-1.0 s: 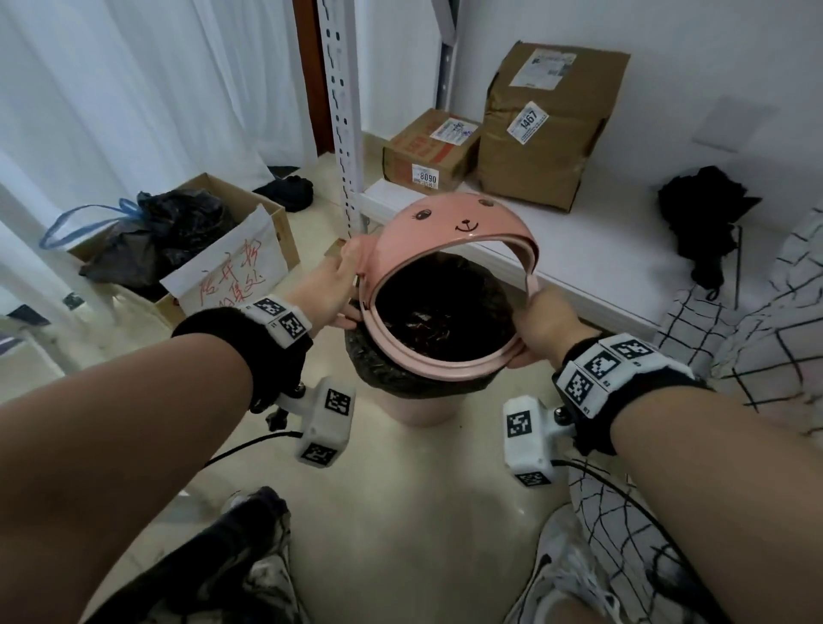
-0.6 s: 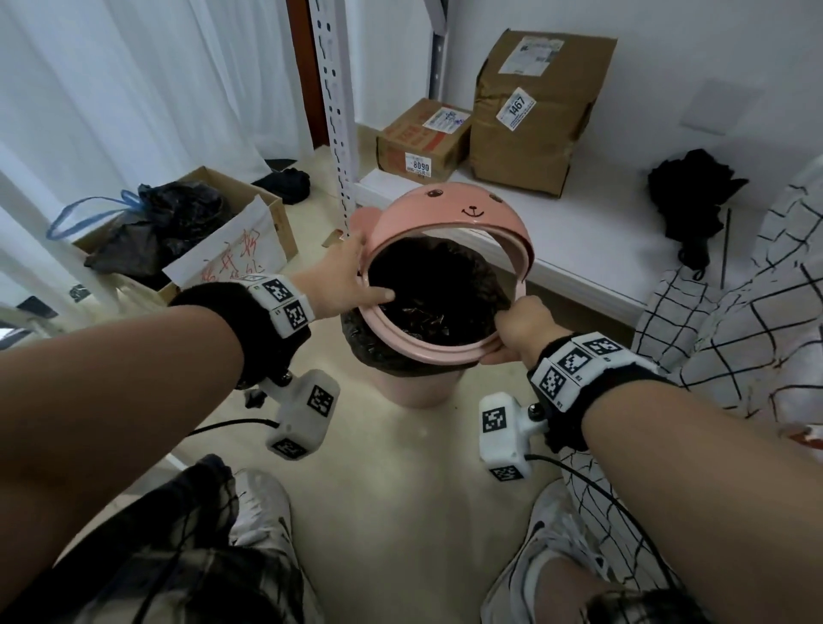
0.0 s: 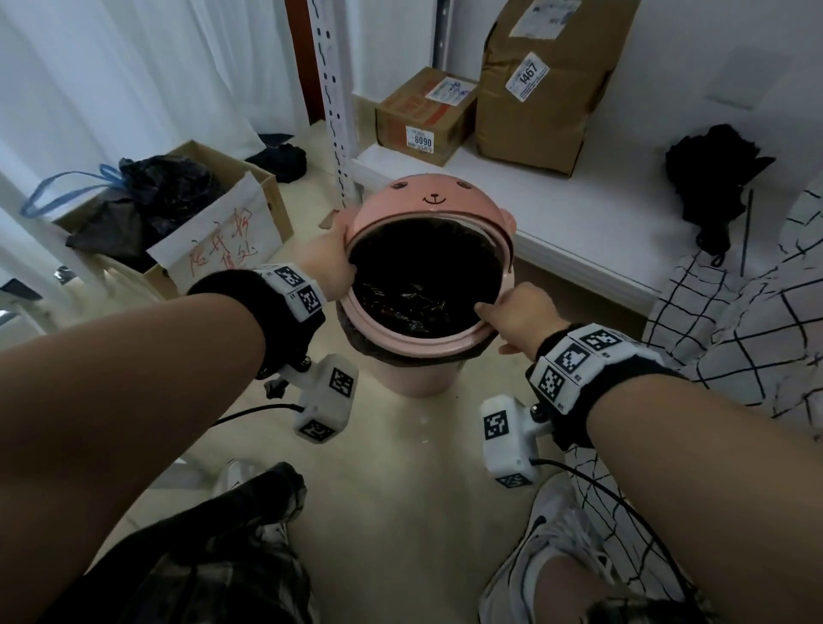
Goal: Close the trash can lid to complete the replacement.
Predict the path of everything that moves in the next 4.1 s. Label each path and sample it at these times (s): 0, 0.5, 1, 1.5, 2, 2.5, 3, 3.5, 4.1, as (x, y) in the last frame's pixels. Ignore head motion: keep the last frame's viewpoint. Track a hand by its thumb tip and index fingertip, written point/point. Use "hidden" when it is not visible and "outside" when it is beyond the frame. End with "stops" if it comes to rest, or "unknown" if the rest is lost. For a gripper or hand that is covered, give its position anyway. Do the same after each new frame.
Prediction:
pink bear-face trash can lid: (428, 206) (431, 210) (420, 205) (433, 207) (433, 213) (436, 202) (431, 217) (436, 268) (412, 253)
left hand: (355, 262)/(350, 219) (363, 272)/(357, 232) (355, 284)/(344, 231) (367, 278)/(360, 214) (371, 286)/(359, 224) (379, 273)/(377, 230) (389, 218)/(398, 205) (404, 256)/(381, 191) (387, 272)/(360, 211)
right hand: (476, 305)/(487, 320) (471, 309)/(488, 316) (457, 298)/(486, 250) (484, 296)/(500, 262) (477, 300)/(495, 261) (467, 277)/(500, 245) (458, 196)/(465, 173) (464, 328)/(466, 260) (432, 307)/(446, 201)

